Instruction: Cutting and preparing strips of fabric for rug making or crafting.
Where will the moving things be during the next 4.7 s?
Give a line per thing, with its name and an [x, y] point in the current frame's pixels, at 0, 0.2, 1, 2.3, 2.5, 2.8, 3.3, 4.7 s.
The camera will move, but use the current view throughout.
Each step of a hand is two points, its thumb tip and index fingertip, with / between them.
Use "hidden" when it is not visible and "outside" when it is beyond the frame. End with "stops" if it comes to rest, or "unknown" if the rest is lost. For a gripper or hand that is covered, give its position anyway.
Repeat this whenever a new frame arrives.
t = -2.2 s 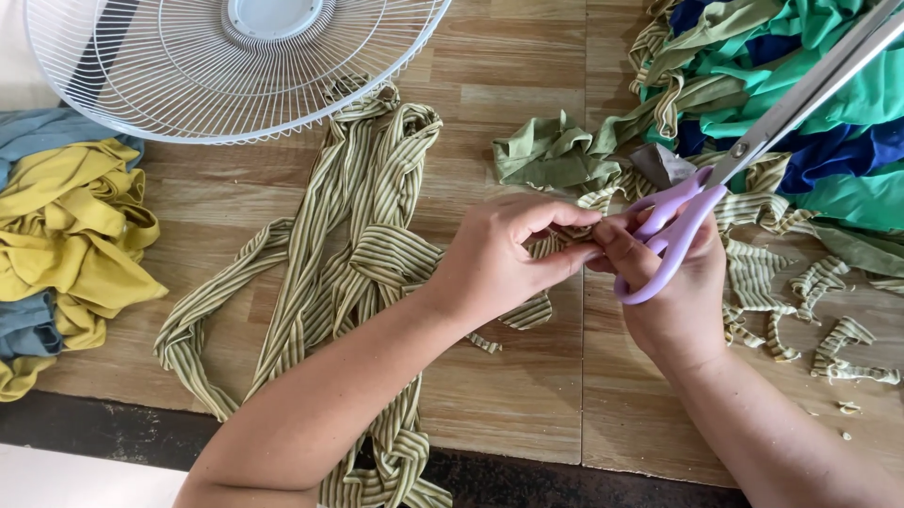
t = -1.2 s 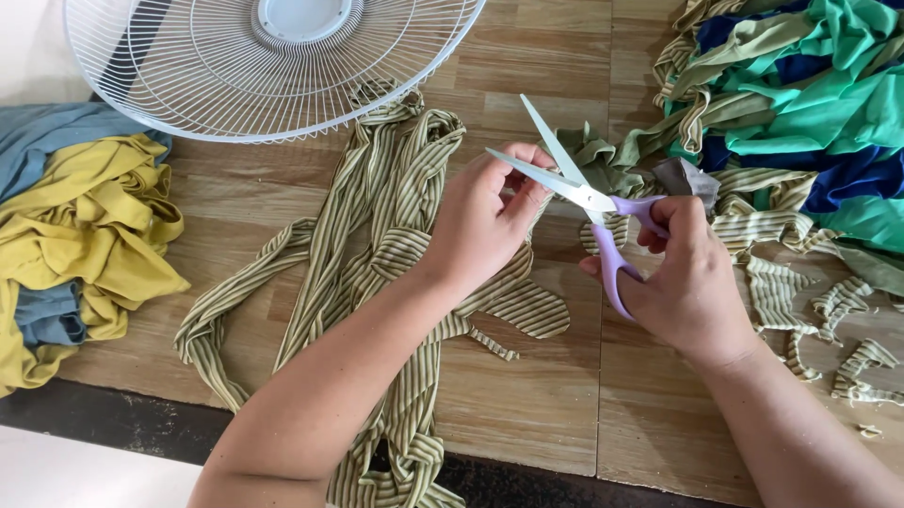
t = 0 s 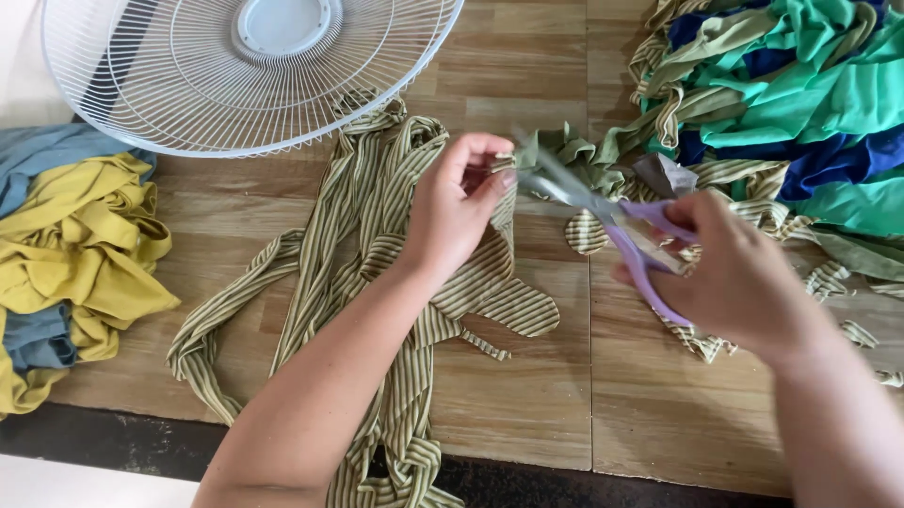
purple-handled scissors: [605, 212] [640, 296] [617, 305] stops
short olive striped fabric strip: [480, 275] [480, 272] [482, 264] [466, 248] [471, 247] [472, 255] [469, 276] [462, 258]
long olive striped fabric strip: [742, 212] [742, 212] [742, 212] [632, 211] [636, 214] [646, 228] [699, 152] [617, 233]
left hand: [516, 168]/[513, 146] [502, 154]/[485, 114] [510, 159]/[510, 140] [467, 120]/[453, 108] [479, 124]/[465, 111] [492, 128]/[480, 114] [555, 179]/[562, 174] [574, 209]/[561, 156]
right hand: [622, 276]/[669, 229] [670, 341]/[694, 295] [761, 187]/[724, 169] [874, 227]/[847, 190] [721, 196]/[745, 165] [797, 135]/[804, 117] [825, 64]/[825, 18] [612, 188]/[600, 190]

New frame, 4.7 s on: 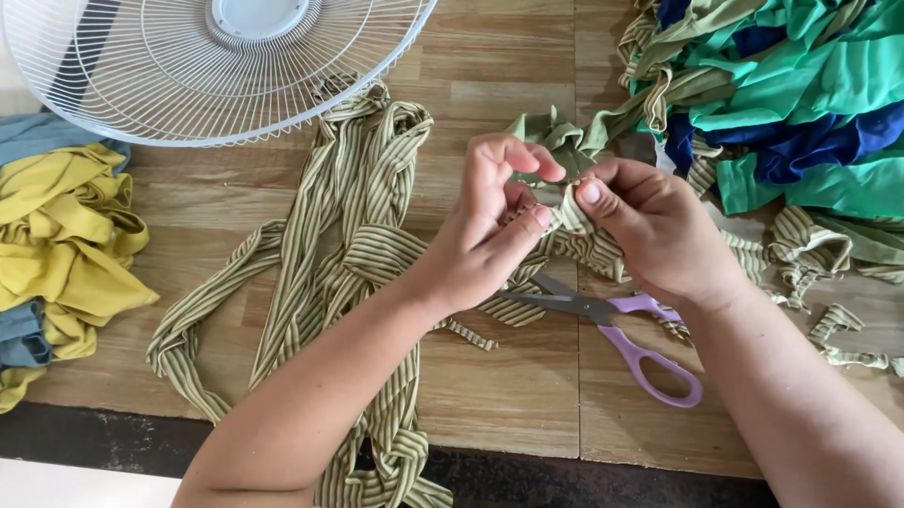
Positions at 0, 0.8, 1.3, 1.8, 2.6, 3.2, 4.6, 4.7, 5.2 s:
short olive striped fabric strip: [438, 268] [437, 268] [430, 264] [416, 261] [419, 267] [417, 266] [418, 257] stops
long olive striped fabric strip: [590, 243] [597, 243] [582, 244] [578, 252] [563, 258] [571, 256] [582, 245] [592, 248] [582, 245]
left hand: [550, 215]/[535, 163] [559, 206]/[565, 197] [561, 201]/[556, 195] [562, 216]/[552, 205] [545, 205]/[547, 196] [561, 215]/[562, 204] [566, 224]/[564, 208] [574, 233]/[568, 216] [564, 217]/[544, 203]
right hand: [589, 191]/[577, 194] [596, 168]/[584, 179] [586, 176]/[580, 189] [579, 190]/[580, 199] [561, 216]/[564, 222] [575, 223]/[572, 212] [581, 195]/[576, 187] [591, 192]/[585, 178] [583, 196]/[581, 184]

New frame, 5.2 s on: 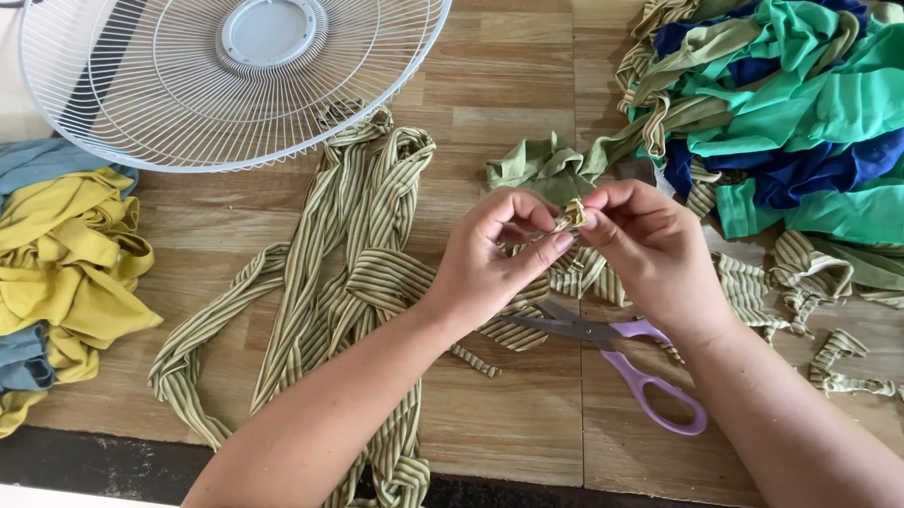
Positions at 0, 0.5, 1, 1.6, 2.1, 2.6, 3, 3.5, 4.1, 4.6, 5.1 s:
short olive striped fabric strip: [421, 282] [420, 283] [419, 283] [416, 283] [416, 284] [419, 283] [418, 285] [421, 281] [435, 263] [446, 268] [432, 148]
long olive striped fabric strip: [585, 271] [582, 273] [582, 274] [596, 267] [587, 273] [558, 253] [588, 267] [617, 242] [675, 228] [684, 233] [701, 207]
left hand: [566, 245]/[546, 231] [566, 242]/[542, 244] [573, 250]/[572, 226] [558, 224]/[542, 192] [551, 237]/[541, 231] [552, 226]/[544, 244] [548, 222]/[548, 218] [547, 276]/[561, 214] [343, 103]/[378, 87] [439, 160]/[449, 223] [391, 137]/[402, 163]
right hand: [585, 223]/[583, 211] [583, 223]/[586, 218] [575, 234]/[585, 207] [599, 214]/[590, 207] [583, 234]/[594, 252] [535, 274]/[560, 242] [593, 232]/[582, 214] [765, 127]/[759, 129] [897, 113]/[903, 82] [819, 102]/[822, 116] outside

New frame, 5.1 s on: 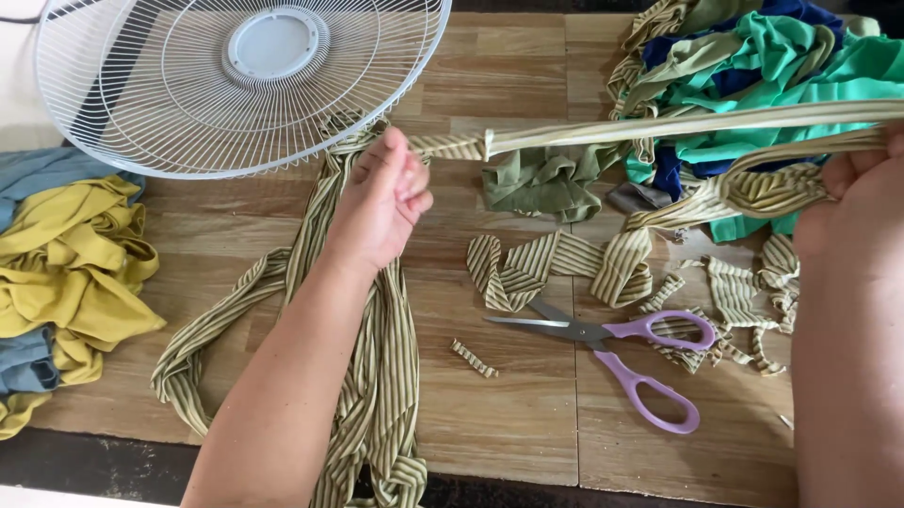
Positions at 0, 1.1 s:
short olive striped fabric strip: [431, 147] [493, 247]
long olive striped fabric strip: [692, 205] [584, 262]
left hand: [393, 137]/[403, 161] [471, 166]/[485, 164]
right hand: outside/[902, 147] [530, 326]/[517, 302]

